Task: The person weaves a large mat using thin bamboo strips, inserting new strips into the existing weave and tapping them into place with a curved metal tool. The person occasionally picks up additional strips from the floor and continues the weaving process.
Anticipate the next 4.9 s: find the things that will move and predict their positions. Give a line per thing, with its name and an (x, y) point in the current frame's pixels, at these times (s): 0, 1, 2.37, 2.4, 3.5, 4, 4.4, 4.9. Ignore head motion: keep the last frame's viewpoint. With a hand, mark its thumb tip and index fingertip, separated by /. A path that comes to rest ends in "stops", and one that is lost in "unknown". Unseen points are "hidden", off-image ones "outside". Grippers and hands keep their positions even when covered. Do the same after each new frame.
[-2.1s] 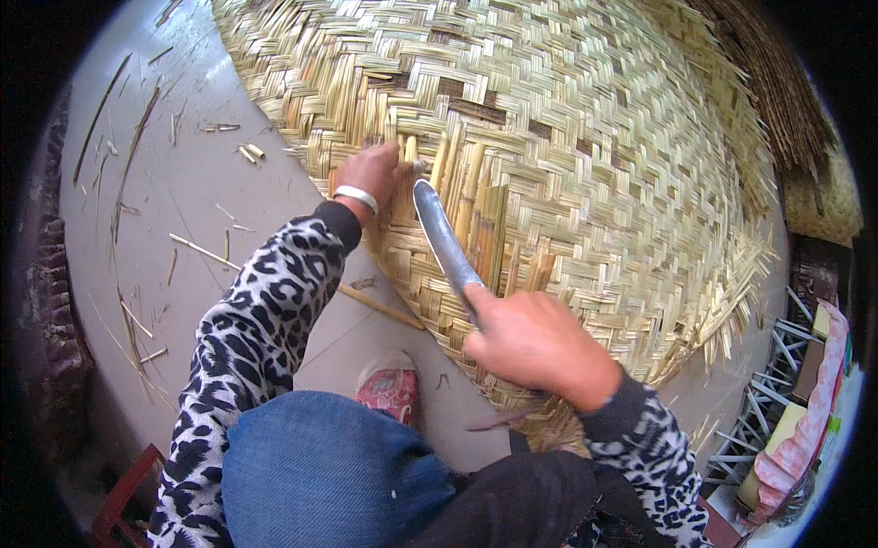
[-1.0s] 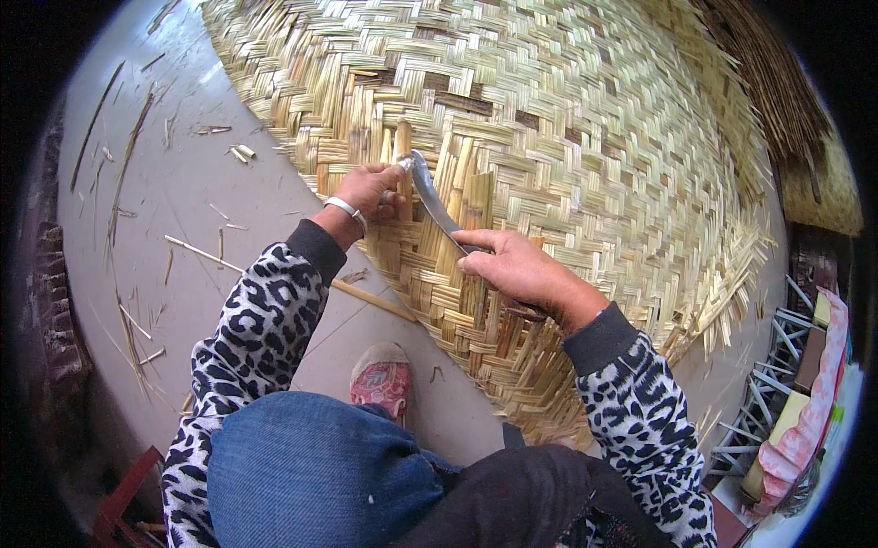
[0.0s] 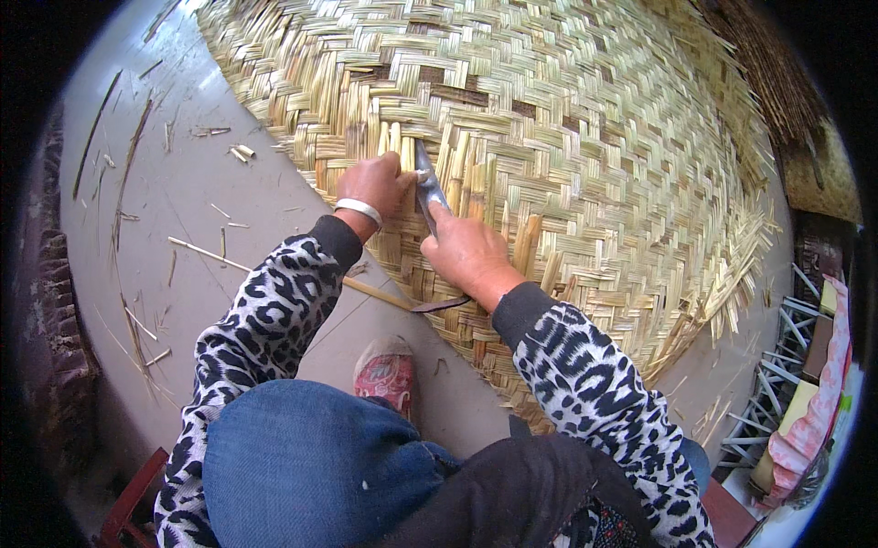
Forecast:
curved metal weaving tool: (434, 203) (450, 240) (474, 207) (473, 207) (448, 253) (467, 242) (465, 243) (458, 239)
left hand: (415, 175)/(393, 175) (425, 176)/(426, 183) (419, 137)/(410, 136) (417, 138)/(409, 138) (438, 189)/(430, 195) (418, 193)/(415, 198) (414, 190)/(414, 193) (413, 179)/(417, 188)
right hand: (437, 244)/(443, 225) (472, 295)/(461, 256) (496, 242)/(493, 211) (496, 242)/(493, 211) (490, 324)/(469, 282) (487, 286)/(481, 260) (487, 286)/(480, 263) (475, 278)/(468, 255)

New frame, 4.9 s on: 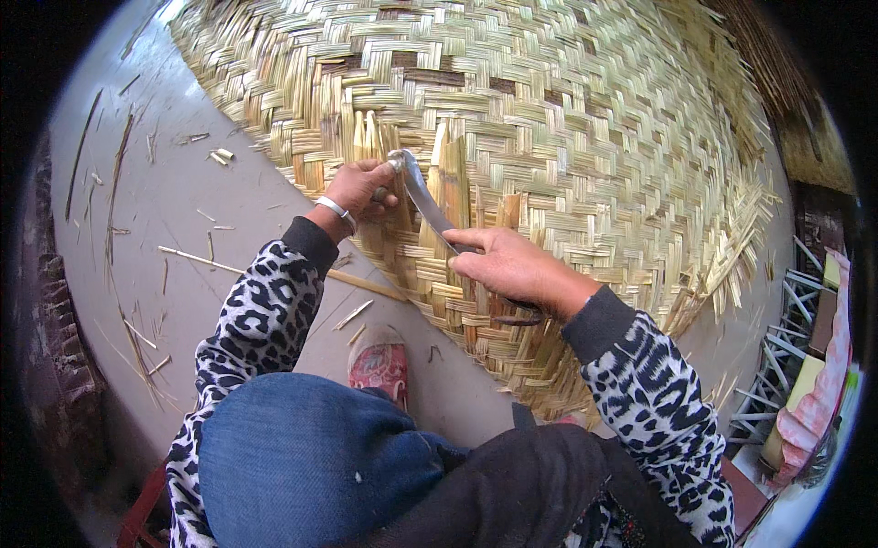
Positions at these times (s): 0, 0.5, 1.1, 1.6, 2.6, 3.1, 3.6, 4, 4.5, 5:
curved metal weaving tool: (438, 222) (433, 226) (427, 203) (426, 199) (498, 242) (453, 243) (443, 216) (444, 215) (513, 260) (461, 272)
left hand: (392, 165)/(398, 174) (392, 163)/(393, 174) (399, 178)/(392, 185) (403, 168)/(398, 177) (428, 182)/(431, 182) (416, 188)/(413, 196) (413, 192)/(410, 206) (421, 194)/(408, 200) (423, 177)/(410, 179) (429, 199)/(432, 204)
right hand: (456, 261)/(450, 238) (440, 259)/(439, 236) (433, 245)/(435, 220) (435, 245)/(437, 224) (529, 311)/(507, 267) (470, 284)/(463, 251) (449, 260)/(450, 236) (451, 260)/(453, 239) (548, 331)/(534, 278) (488, 323)/(473, 290)

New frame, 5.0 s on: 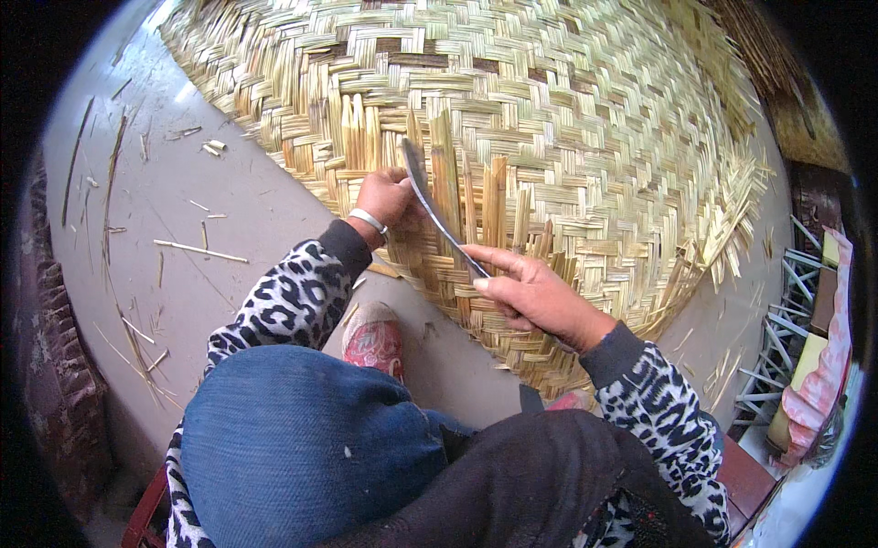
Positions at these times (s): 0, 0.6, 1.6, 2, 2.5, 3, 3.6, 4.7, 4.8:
curved metal weaving tool: (450, 240) (455, 222) (450, 208) (517, 244) (470, 251) (469, 238) (459, 218) (510, 287) (504, 294)
left hand: (417, 177)/(421, 182) (416, 162)/(420, 167) (419, 173)/(403, 181) (416, 167)/(405, 169) (434, 189)/(435, 201) (428, 179)/(427, 190) (431, 182)/(429, 197) (450, 180)/(444, 176) (457, 169)/(455, 169)
right hand: (479, 289)/(463, 259) (470, 265)/(470, 236) (459, 255)/(457, 221) (548, 305)/(533, 259) (502, 306)/(484, 275) (494, 293)/(489, 263) (467, 267)/(467, 232) (575, 348)/(551, 304) (571, 342)/(545, 300)

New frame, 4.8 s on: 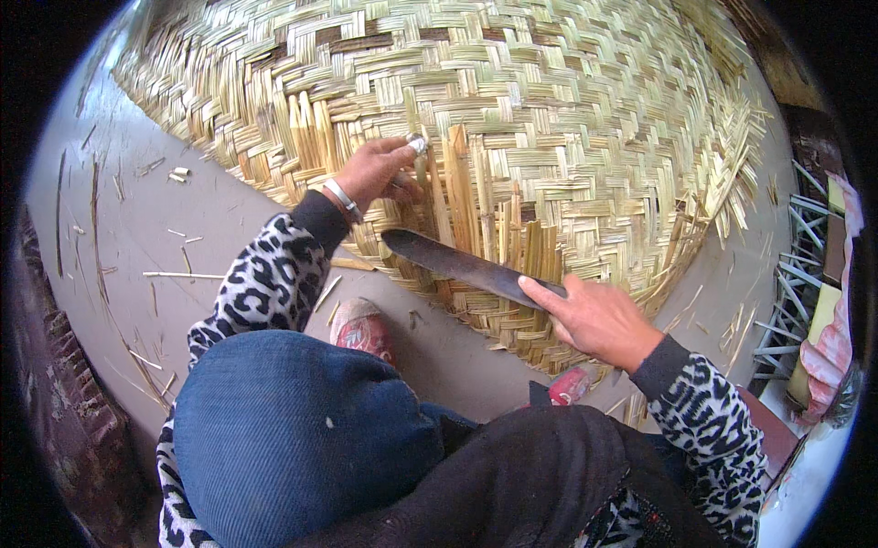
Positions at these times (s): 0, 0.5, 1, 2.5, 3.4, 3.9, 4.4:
curved metal weaving tool: (483, 274) (477, 190) (465, 189) (496, 215) (464, 242) (442, 213) (446, 212)
left hand: (415, 148)/(417, 148) (404, 107)/(396, 110) (397, 125)/(382, 116) (406, 188)/(392, 183) (406, 178)/(406, 184) (411, 177)/(410, 190) (415, 185)/(412, 196)
right hand: (563, 318)/(528, 276) (532, 237)/(513, 195) (513, 226)/(497, 192) (531, 277)/(526, 226) (493, 292)/(489, 258) (451, 256)/(453, 221) (457, 255)/(453, 219)

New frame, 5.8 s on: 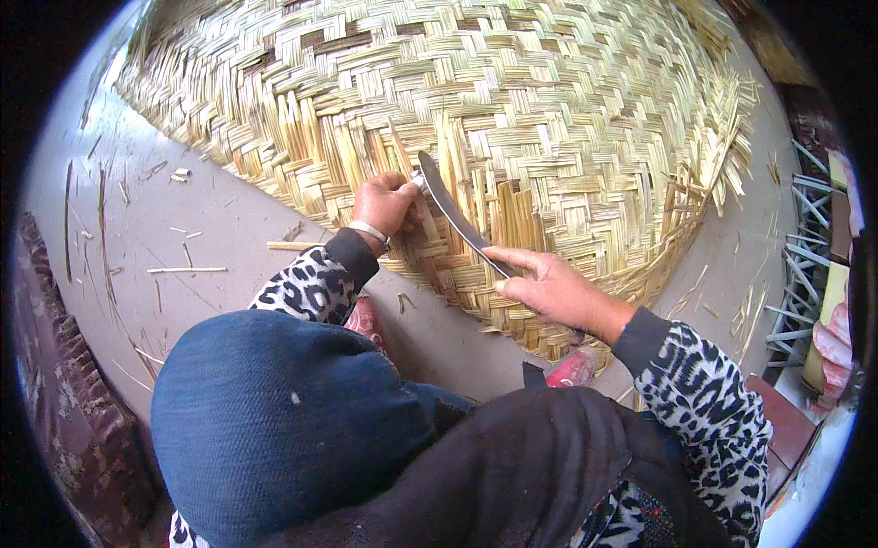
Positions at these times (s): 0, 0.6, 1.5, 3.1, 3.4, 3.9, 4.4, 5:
curved metal weaving tool: (466, 233) (462, 232) (447, 206) (475, 235) (465, 225) (462, 219) (470, 219) (530, 241)
left hand: (415, 186)/(415, 194) (408, 177)/(411, 184) (421, 178)/(419, 193) (425, 187)/(427, 198) (430, 184)/(431, 198) (437, 209)/(439, 221) (435, 206)/(417, 214) (465, 189)/(466, 185)
right hand: (500, 290)/(488, 260) (490, 281)/(480, 244) (461, 250)/(458, 213) (505, 290)/(498, 250) (472, 268)/(473, 232) (472, 267)/(467, 229) (488, 271)/(479, 230) (574, 321)/(553, 269)

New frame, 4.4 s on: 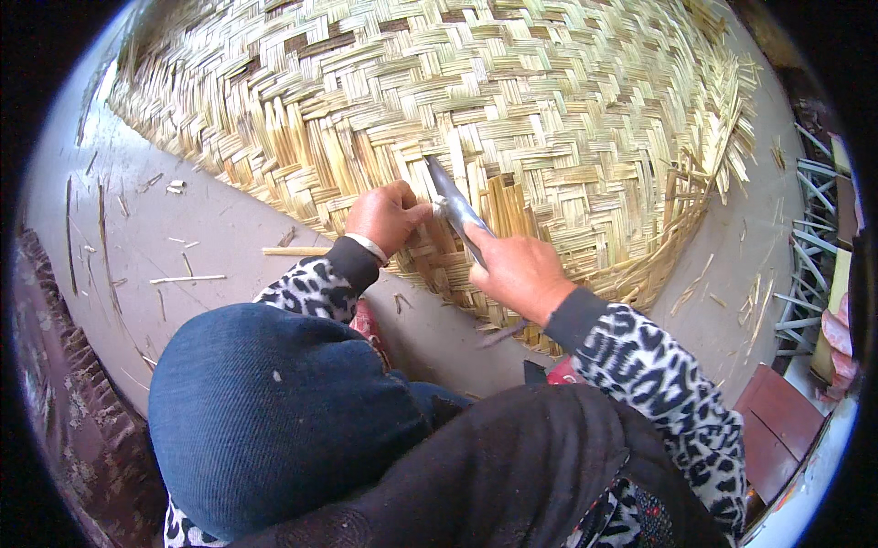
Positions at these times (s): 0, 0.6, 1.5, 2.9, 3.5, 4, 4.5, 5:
curved metal weaving tool: (462, 216) (522, 238) (488, 253) (534, 275) (447, 245) (297, 114) (288, 79) (356, 71)
left hand: (427, 204)/(409, 213) (457, 185)/(458, 181) (434, 194)/(438, 205) (449, 213)/(431, 214) (362, 277)/(362, 273) (233, 126)/(224, 132) (180, 137)/(188, 142) (225, 81)/(240, 82)
right hand: (482, 269)/(472, 227) (570, 320)/(547, 265) (513, 313)/(507, 271) (579, 337)/(561, 293) (512, 229)/(477, 232) (342, 104)/(318, 107) (325, 117)/(312, 86) (399, 124)/(384, 80)

